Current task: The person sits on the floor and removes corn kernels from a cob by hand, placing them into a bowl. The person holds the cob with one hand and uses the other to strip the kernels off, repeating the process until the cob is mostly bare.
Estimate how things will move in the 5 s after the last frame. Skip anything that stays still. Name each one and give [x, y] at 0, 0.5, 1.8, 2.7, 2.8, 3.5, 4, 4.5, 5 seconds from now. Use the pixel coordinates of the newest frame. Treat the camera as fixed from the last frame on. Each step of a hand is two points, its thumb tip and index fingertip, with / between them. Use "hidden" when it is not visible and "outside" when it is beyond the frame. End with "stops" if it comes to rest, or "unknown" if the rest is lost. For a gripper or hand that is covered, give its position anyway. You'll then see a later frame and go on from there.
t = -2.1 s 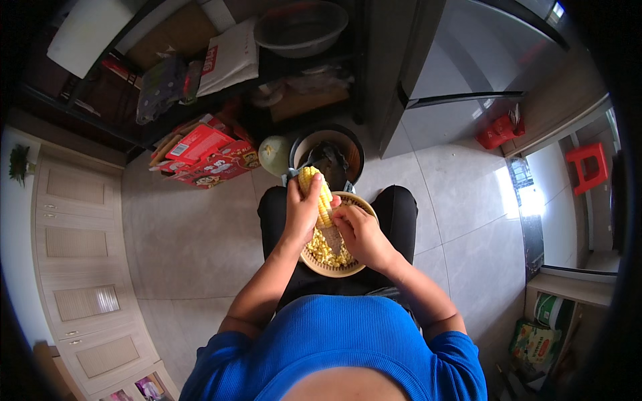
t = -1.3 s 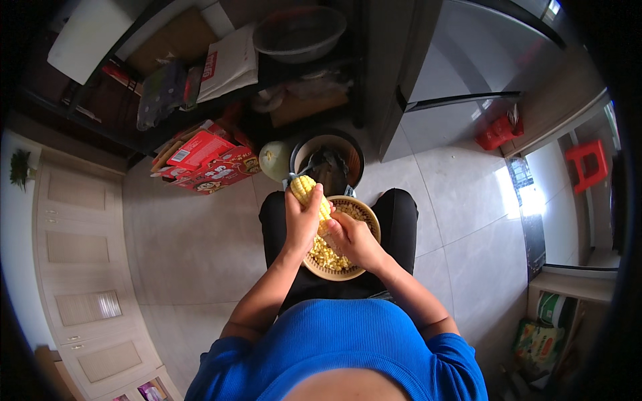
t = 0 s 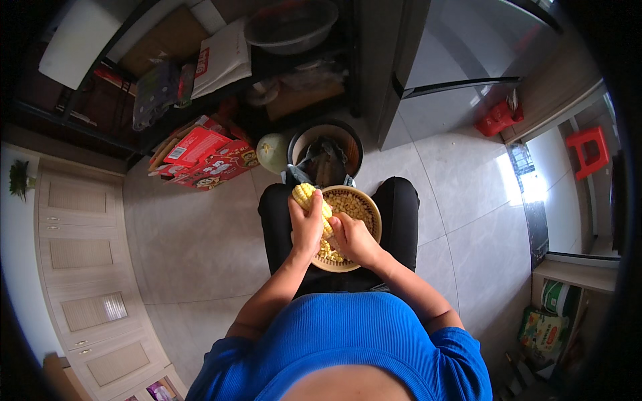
partly shelled yellow corn cob: [318, 217] [323, 215] [316, 195] [316, 202] [317, 202] [311, 208] [317, 201] [313, 195] [312, 195]
left hand: [315, 192]/[309, 192] [324, 193]/[317, 190] [308, 168]/[313, 172] [307, 171]/[313, 180] [306, 171]/[313, 179] [284, 169]/[312, 169] [284, 172]/[307, 160] [276, 170]/[302, 158] [272, 170]/[299, 155]
right hand: [332, 220]/[335, 224] [342, 210]/[332, 215] [329, 217]/[334, 200] [331, 207]/[330, 204] [332, 206]/[332, 203] [339, 210]/[335, 205] [323, 203]/[322, 193] [322, 203]/[320, 189] [323, 196]/[320, 186]

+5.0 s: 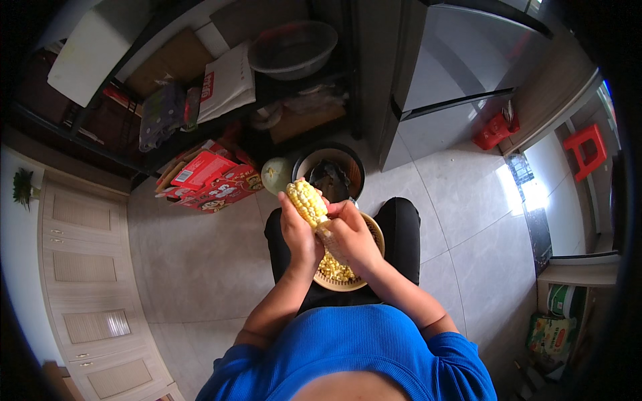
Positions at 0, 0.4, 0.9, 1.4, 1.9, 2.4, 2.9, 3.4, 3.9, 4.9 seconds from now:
partly shelled yellow corn cob: [317, 218] [315, 218] [322, 224] stops
left hand: [279, 195]/[304, 180] [277, 194]/[304, 176] [292, 196]/[310, 194] [305, 198]/[311, 200] [301, 196]/[308, 196] [299, 195]/[306, 196] [301, 194]/[306, 194] [307, 191]/[309, 193] [314, 192]/[312, 195] [321, 195]/[311, 193]
right hand: [327, 219]/[324, 210] [329, 212]/[325, 208] [336, 215]/[327, 213] [329, 233]/[327, 222] [326, 234]/[326, 218] [324, 232]/[324, 219] [328, 232]/[326, 218] [326, 233]/[328, 216] [331, 234]/[331, 220] [336, 234]/[328, 222]

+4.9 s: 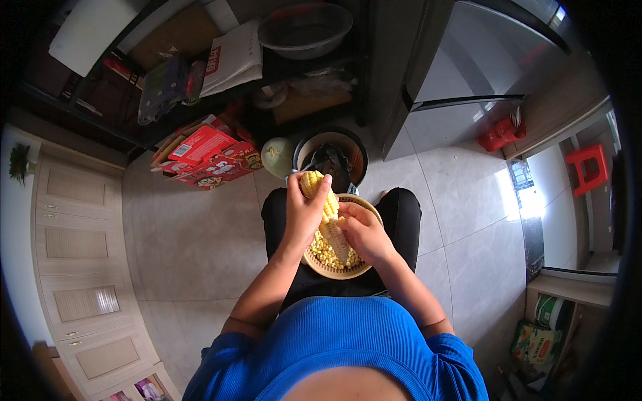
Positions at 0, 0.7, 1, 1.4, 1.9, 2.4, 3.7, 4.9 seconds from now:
left hand: [326, 178]/[314, 176] [328, 179]/[312, 178] [322, 182]/[315, 180] [316, 182]/[317, 182] [300, 179]/[317, 174] [302, 182]/[312, 171] [309, 172]/[308, 170] [314, 171]/[307, 169]
right hand: [337, 221]/[330, 207] [334, 224]/[329, 209] [333, 223]/[330, 208] [337, 219]/[336, 211] [342, 232]/[338, 228] [326, 217]/[327, 204] [329, 213]/[326, 203] [330, 211]/[322, 205]

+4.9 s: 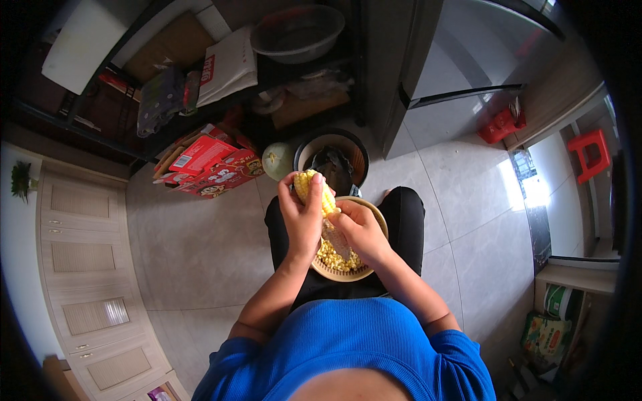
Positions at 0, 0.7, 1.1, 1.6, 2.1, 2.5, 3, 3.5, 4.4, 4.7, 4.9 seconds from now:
left hand: [314, 177]/[307, 174] [314, 178]/[305, 172] [317, 185]/[308, 181] [308, 188]/[305, 190] [300, 188]/[318, 186] [308, 188]/[323, 178] [305, 192]/[314, 178] [304, 189]/[317, 180] stops
right hand: [332, 216]/[324, 209] [337, 210]/[328, 204] [340, 217]/[331, 211] [343, 232]/[342, 224] [353, 237]/[353, 228] [334, 219]/[334, 195] [329, 219]/[328, 192] [331, 221]/[331, 192] [339, 215]/[335, 196] [339, 212]/[329, 201] [336, 215]/[330, 199]

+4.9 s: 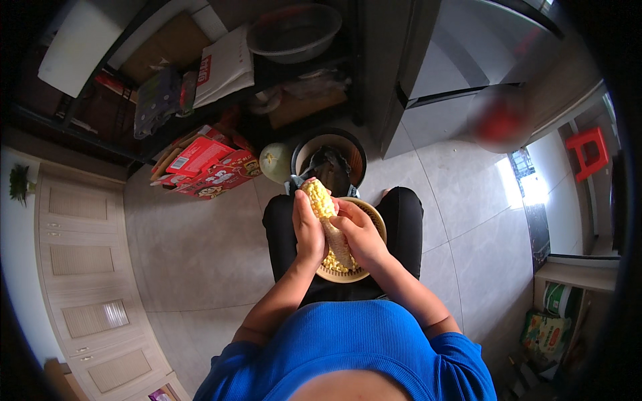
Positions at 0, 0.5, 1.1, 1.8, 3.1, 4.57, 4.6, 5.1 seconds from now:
partly shelled yellow corn cob: [328, 220] [326, 217] [324, 220] [328, 196] [346, 179] [344, 184] [344, 185] [347, 189]
left hand: [296, 193]/[317, 182] [296, 190]/[319, 181] [298, 184]/[317, 183] [301, 201]/[298, 171] [339, 217]/[332, 169] [336, 213]/[323, 176] [336, 213]/[323, 176] [340, 221]/[330, 180]
right hand: [333, 216]/[327, 201] [331, 218]/[327, 198] [338, 217]/[325, 203] [354, 216]/[344, 201] [339, 199]/[334, 183] [350, 213]/[351, 200] [349, 214]/[351, 202] [350, 218]/[349, 209]

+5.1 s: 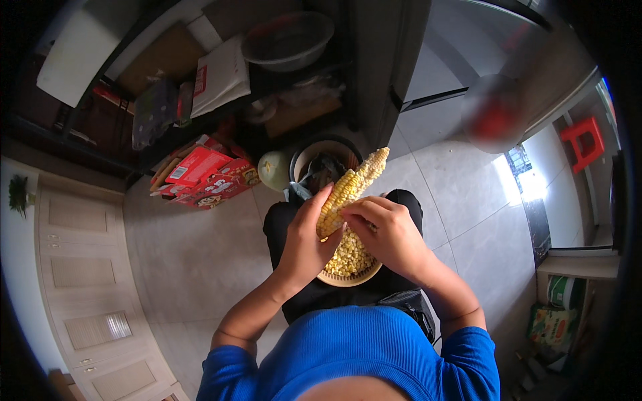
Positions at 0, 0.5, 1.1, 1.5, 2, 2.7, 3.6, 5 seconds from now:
partly shelled yellow corn cob: [347, 192] [337, 189] [331, 198] [301, 178] [317, 197] [342, 227] [332, 224] [329, 234]
left hand: [342, 224]/[330, 184] [334, 223]/[321, 186] [335, 226]/[318, 198] [312, 208]/[297, 185] [310, 215]/[302, 189] [330, 216]/[345, 209] [311, 214]/[334, 212] [303, 219]/[331, 217]
right hand: [351, 220]/[350, 212] [342, 214]/[342, 205] [338, 213]/[337, 208] [334, 173]/[330, 169] [340, 193]/[334, 172] [344, 232]/[350, 227] [334, 223]/[336, 222] [332, 227]/[329, 226]

